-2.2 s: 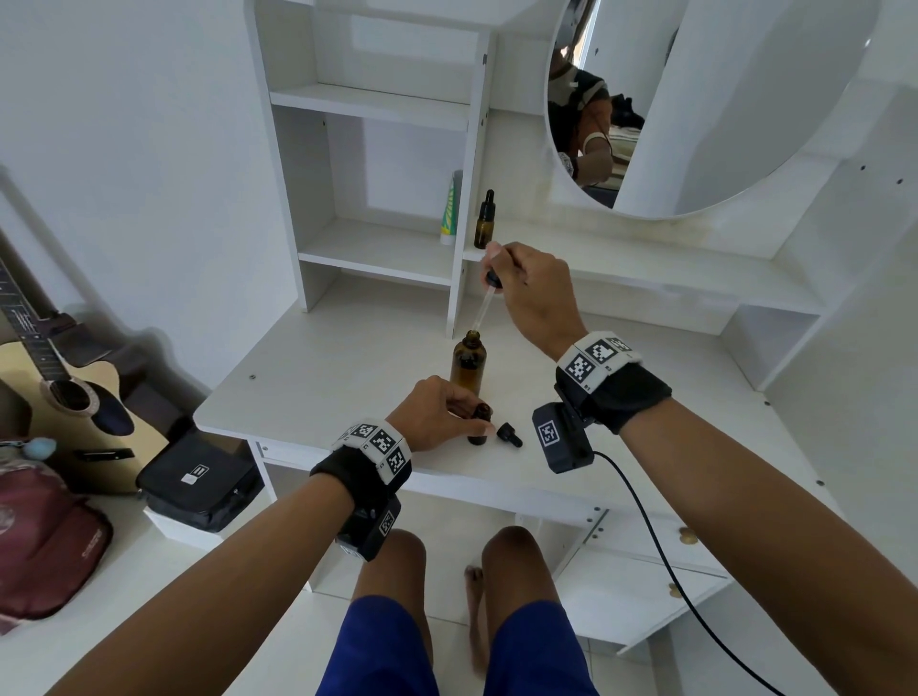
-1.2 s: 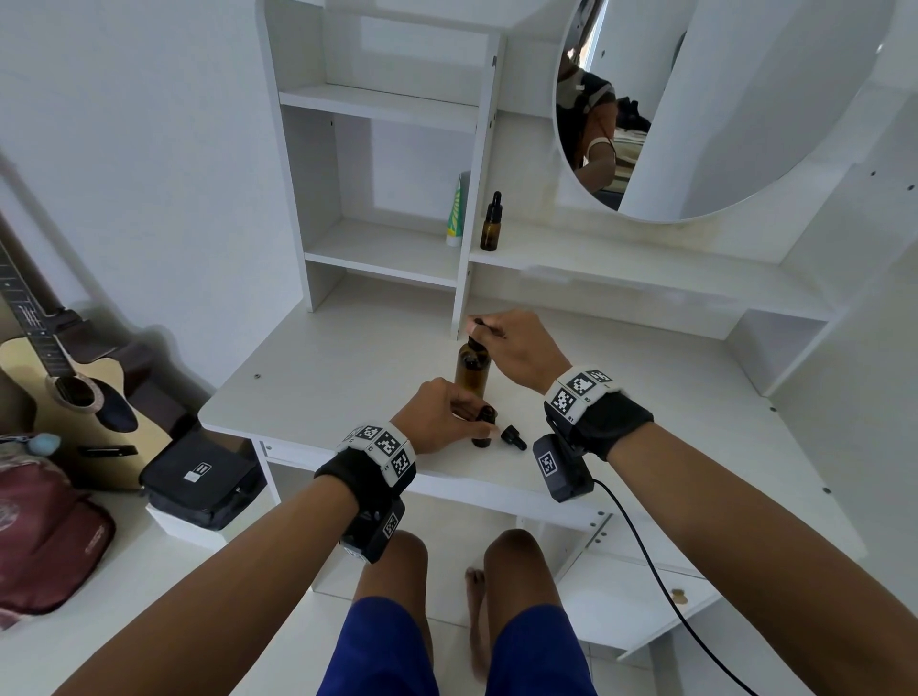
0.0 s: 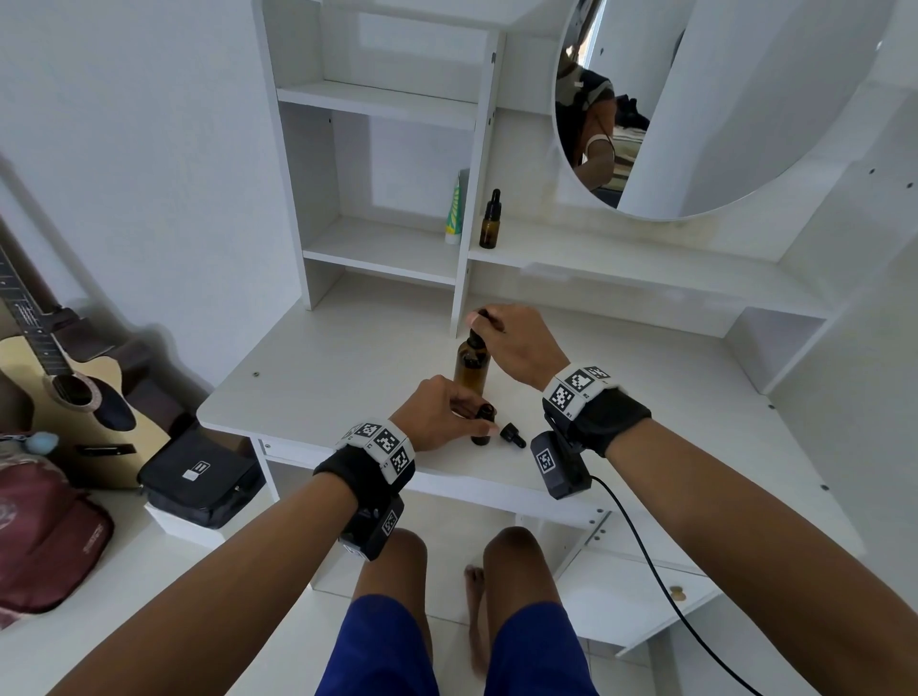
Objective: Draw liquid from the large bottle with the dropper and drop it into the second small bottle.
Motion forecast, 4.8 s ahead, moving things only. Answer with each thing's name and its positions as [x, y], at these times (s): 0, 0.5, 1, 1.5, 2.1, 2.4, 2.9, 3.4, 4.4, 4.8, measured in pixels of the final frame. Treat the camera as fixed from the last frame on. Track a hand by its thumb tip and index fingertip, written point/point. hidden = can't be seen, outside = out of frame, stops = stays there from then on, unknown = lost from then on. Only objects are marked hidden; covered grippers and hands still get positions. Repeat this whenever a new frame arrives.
large black-capped glass dropper: [478, 336] [477, 337] [477, 337] [477, 336] [476, 337] [476, 336] [477, 337] [494, 283] [495, 361] [494, 359]
right hand: [473, 313]/[490, 344] [472, 314]/[488, 345] [472, 314]/[494, 342] [474, 315]/[496, 342] [471, 316]/[491, 346] [474, 315]/[496, 344] [474, 314]/[496, 344] [494, 256]/[489, 276] [489, 333]/[484, 357] [482, 329]/[493, 361]

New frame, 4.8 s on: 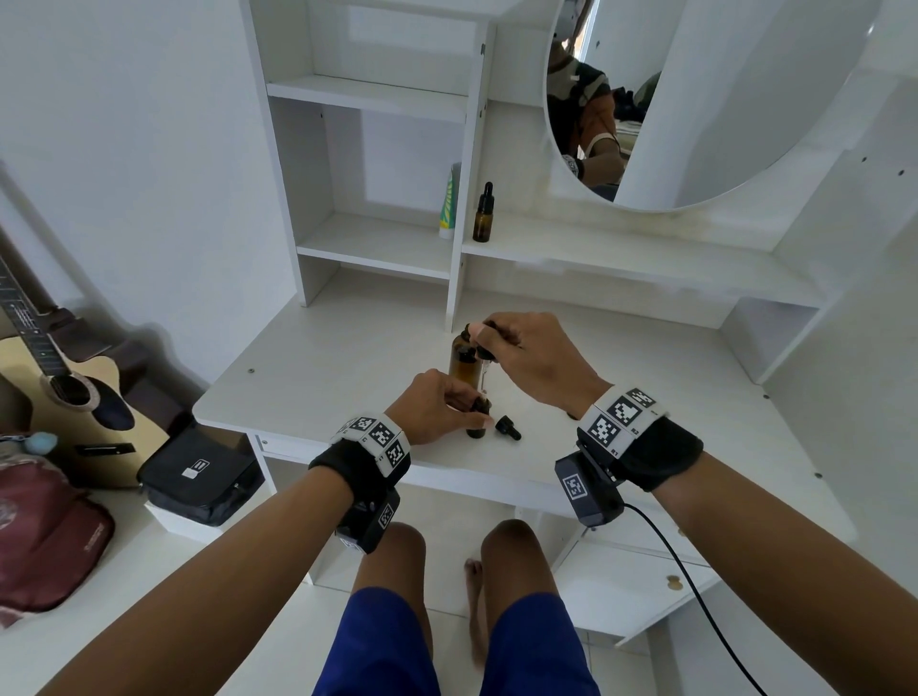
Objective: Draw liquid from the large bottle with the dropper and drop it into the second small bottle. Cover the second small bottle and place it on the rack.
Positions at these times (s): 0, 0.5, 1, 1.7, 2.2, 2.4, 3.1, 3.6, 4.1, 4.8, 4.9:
large black-capped glass dropper: [486, 352] [488, 352] [489, 340] [482, 292] [472, 327] stops
small black dropper cap: [506, 428] [506, 428] [506, 428] [506, 428] [506, 428] [506, 428] [519, 389] [484, 386] [481, 397] stops
right hand: [474, 322]/[486, 353] [479, 322]/[486, 352] [477, 311]/[488, 343] [479, 267]/[479, 291] [492, 348]/[485, 332] [503, 400]/[500, 385] [512, 398]/[507, 393] [483, 388]/[477, 382] [469, 383]/[502, 392] [478, 398]/[497, 396] [478, 391]/[498, 393]

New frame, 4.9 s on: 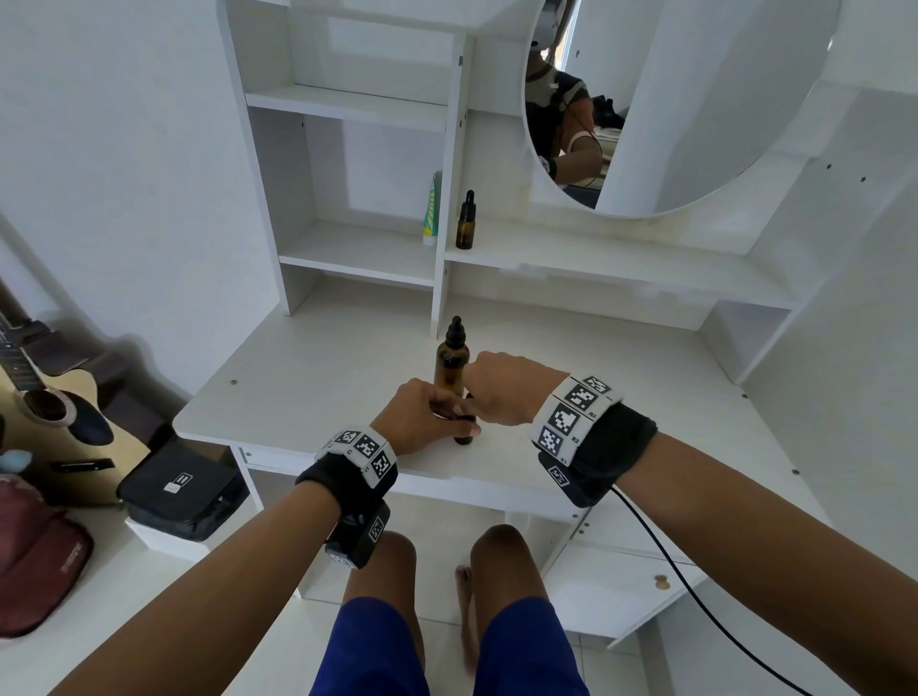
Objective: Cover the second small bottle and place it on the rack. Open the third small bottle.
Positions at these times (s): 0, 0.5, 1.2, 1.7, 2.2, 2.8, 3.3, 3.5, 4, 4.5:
small amber bottle: [465, 428] [464, 428] [467, 431] [480, 341] [493, 242] [490, 235] stops
small black dropper cap: [468, 402] [468, 403] [474, 404] [491, 312] [499, 214] [494, 208] stops
small amber bottle: hidden hidden hidden [563, 409] [563, 409] [563, 409] [563, 409] [563, 409] [518, 405] [460, 431]
small black dropper cap: [574, 384] [574, 384] [574, 384] [574, 384] [574, 384] [574, 384] [574, 384] [574, 384] [530, 384] [465, 405]
left hand: [474, 430]/[467, 425] [476, 429]/[468, 423] [436, 423]/[442, 397] [430, 421]/[424, 398] [426, 421]/[424, 397] [427, 421]/[421, 395] [427, 419]/[423, 392] [427, 419]/[424, 393] [427, 419]/[424, 393] [430, 432]/[432, 397]
right hand: [463, 397]/[483, 399] [461, 405]/[486, 409] [463, 417]/[476, 406] [473, 331]/[485, 333] [490, 229]/[501, 216] [503, 248]/[509, 224] [543, 341]/[544, 307] [544, 381]/[561, 349] [507, 393]/[515, 386] [440, 422]/[450, 393]

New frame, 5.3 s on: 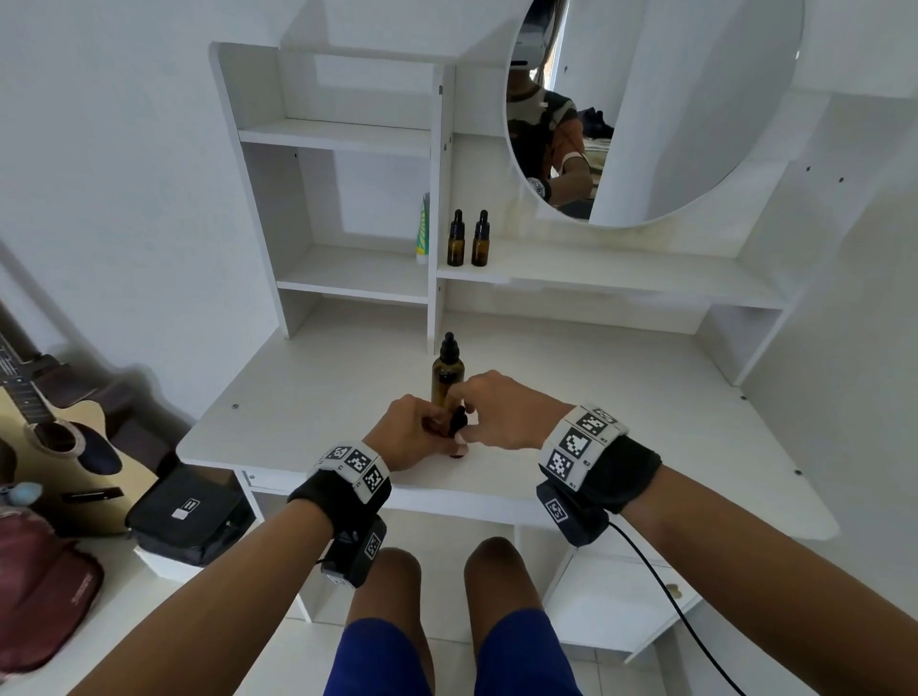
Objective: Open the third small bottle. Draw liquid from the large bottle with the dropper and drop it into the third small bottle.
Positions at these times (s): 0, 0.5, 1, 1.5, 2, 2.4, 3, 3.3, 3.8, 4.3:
small black dropper cap: [459, 419] [458, 422] [457, 420] [459, 405] [502, 414] [498, 419] [507, 417] stops
left hand: [465, 451]/[458, 441] [463, 451]/[459, 441] [463, 451]/[459, 440] [463, 452]/[459, 435] [463, 449]/[458, 423] stops
right hand: [458, 429]/[453, 416] [453, 421]/[472, 417] [463, 419]/[459, 418] [459, 407]/[460, 403] [498, 418]/[504, 410] [487, 421]/[507, 396] [442, 333]/[452, 362] [448, 321]/[451, 348] stops

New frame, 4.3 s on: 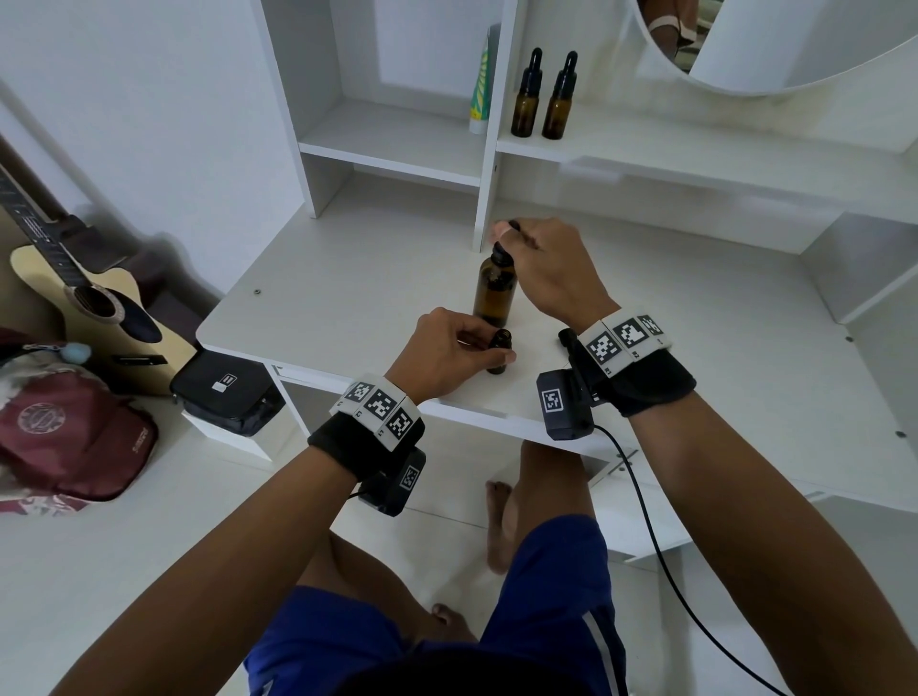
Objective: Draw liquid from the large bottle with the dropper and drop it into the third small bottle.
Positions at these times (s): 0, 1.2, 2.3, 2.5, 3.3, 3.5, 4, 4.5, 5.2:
large black-capped glass dropper: [503, 251] [505, 250] [517, 225] [546, 192] [528, 267] [528, 271] [523, 277] [522, 281] [560, 173]
right hand: [504, 219]/[501, 249] [509, 217]/[506, 251] [514, 200]/[509, 233] [553, 156]/[535, 183] [527, 234]/[514, 264] [530, 236]/[510, 268] [520, 239]/[507, 275] [518, 242]/[505, 278] [575, 127]/[545, 164]

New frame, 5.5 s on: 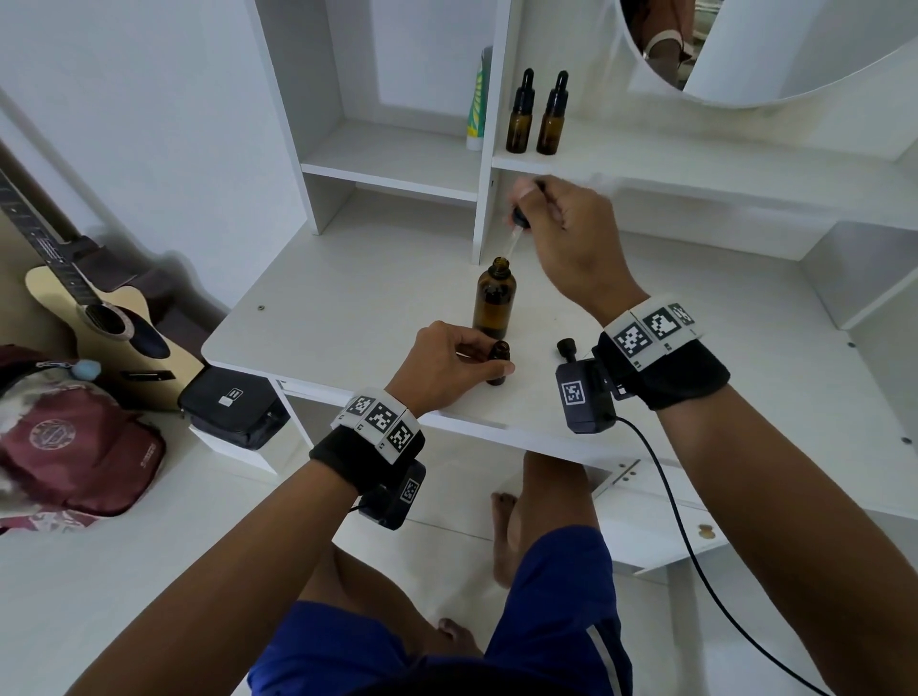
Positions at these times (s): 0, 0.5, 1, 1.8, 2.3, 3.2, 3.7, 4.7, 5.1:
large black-capped glass dropper: [524, 215] [502, 249] [502, 253] [500, 256] [501, 254] [499, 259] [499, 259] [510, 230] [530, 227]
right hand: [526, 180]/[514, 214] [496, 220]/[489, 247] [496, 225]/[491, 252] [492, 227]/[492, 256] [496, 222]/[495, 251] [495, 228]/[496, 258] [492, 227]/[497, 256] [505, 196]/[500, 223] [534, 184]/[515, 216]

